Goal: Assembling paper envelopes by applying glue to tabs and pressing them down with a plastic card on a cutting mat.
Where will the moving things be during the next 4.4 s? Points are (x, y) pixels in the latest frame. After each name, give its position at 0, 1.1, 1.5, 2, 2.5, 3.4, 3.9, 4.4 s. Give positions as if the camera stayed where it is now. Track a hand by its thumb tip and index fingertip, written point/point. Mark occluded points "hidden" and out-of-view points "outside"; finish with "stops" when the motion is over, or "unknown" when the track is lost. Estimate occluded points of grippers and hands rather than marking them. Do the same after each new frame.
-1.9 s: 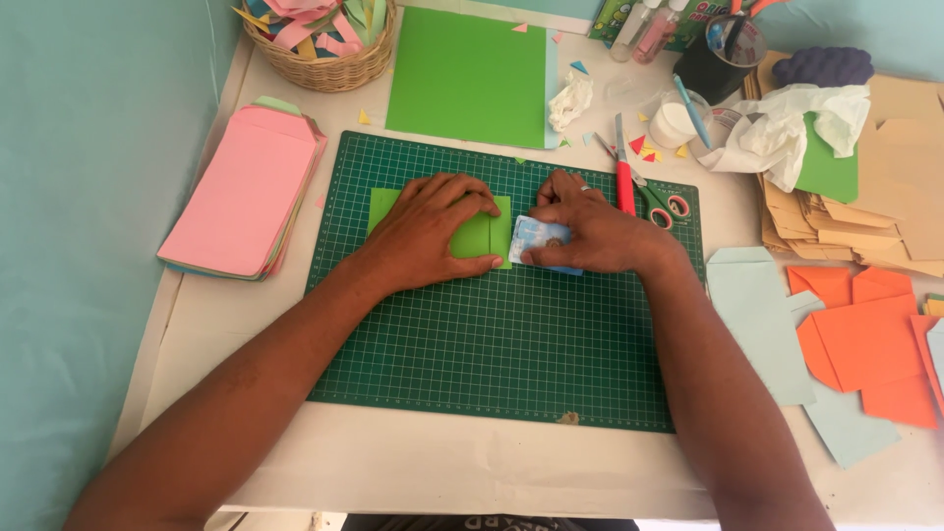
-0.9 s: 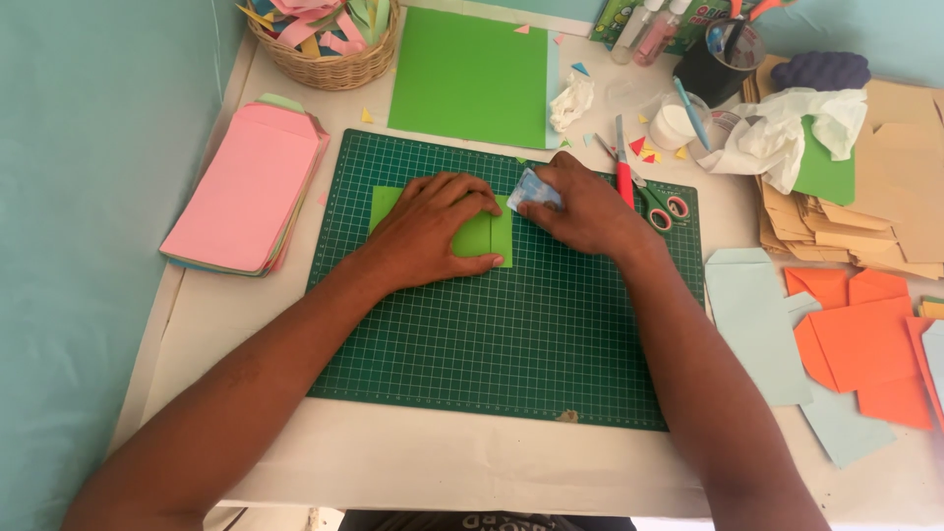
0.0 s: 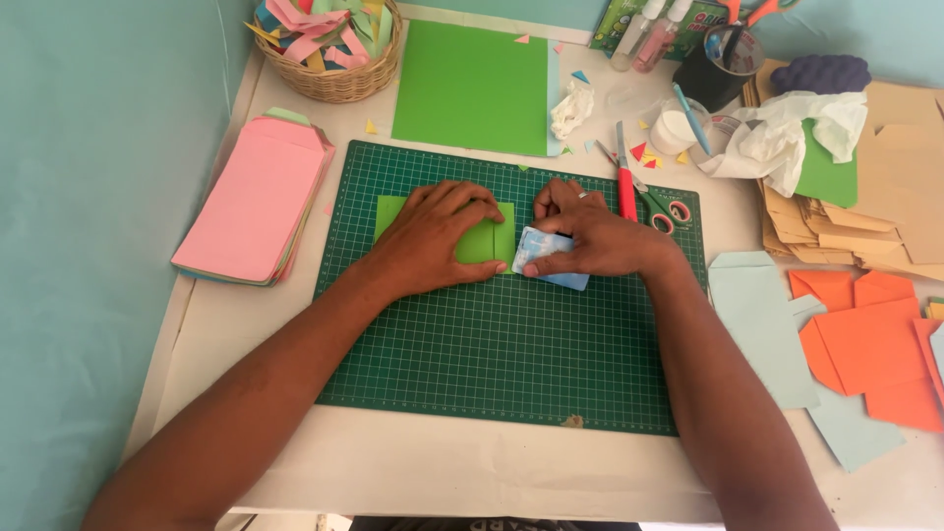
blue plastic card: (552, 258) (550, 259) (555, 258) (554, 262) (554, 262) (549, 250) (548, 243) (547, 239)
right hand: (528, 276)/(539, 258) (526, 280)/(540, 264) (527, 269)/(556, 262) (526, 277)/(561, 267) (524, 277)/(558, 266) (521, 259)/(545, 257) (521, 249)/(540, 250) (521, 240)/(535, 241)

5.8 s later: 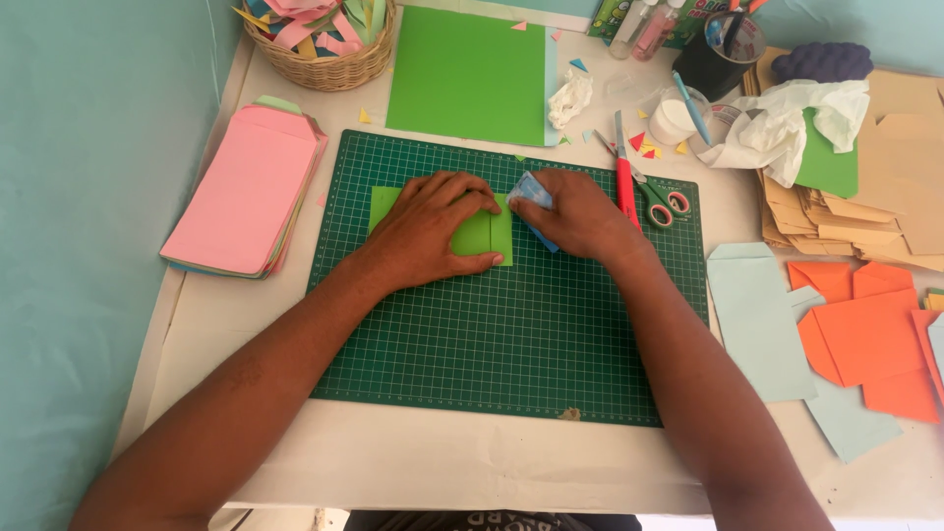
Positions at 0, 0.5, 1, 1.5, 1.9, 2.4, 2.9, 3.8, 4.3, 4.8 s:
blue plastic card: (540, 208) (562, 194) (552, 251) (550, 249) (542, 229) (541, 212) (543, 199) (550, 245) stops
right hand: (514, 201)/(531, 209) (532, 195)/(541, 177) (525, 253)/(534, 247) (519, 251)/(532, 241) (517, 229)/(528, 219) (515, 203)/(535, 208) (521, 190)/(544, 192) (521, 253)/(526, 238) stops

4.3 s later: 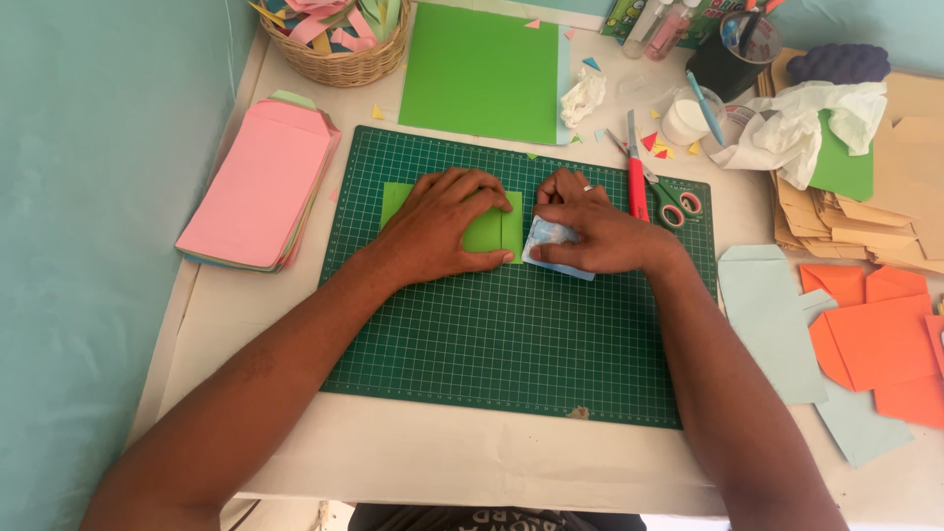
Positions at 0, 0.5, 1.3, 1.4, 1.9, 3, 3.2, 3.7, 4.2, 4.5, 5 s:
blue plastic card: (561, 246) (559, 247) (556, 229) (555, 224) (552, 206) (562, 252) (560, 253) (560, 246) (555, 231) (554, 221) (558, 187)
right hand: (533, 257)/(538, 241) (533, 259)/(541, 241) (532, 231)/(535, 215) (532, 226)/(537, 211) (531, 204)/(542, 188) (532, 265)/(527, 240) (533, 265)/(523, 238) (531, 257)/(522, 231) (529, 234)/(533, 220) (530, 220)/(538, 204) (538, 173)/(556, 161)

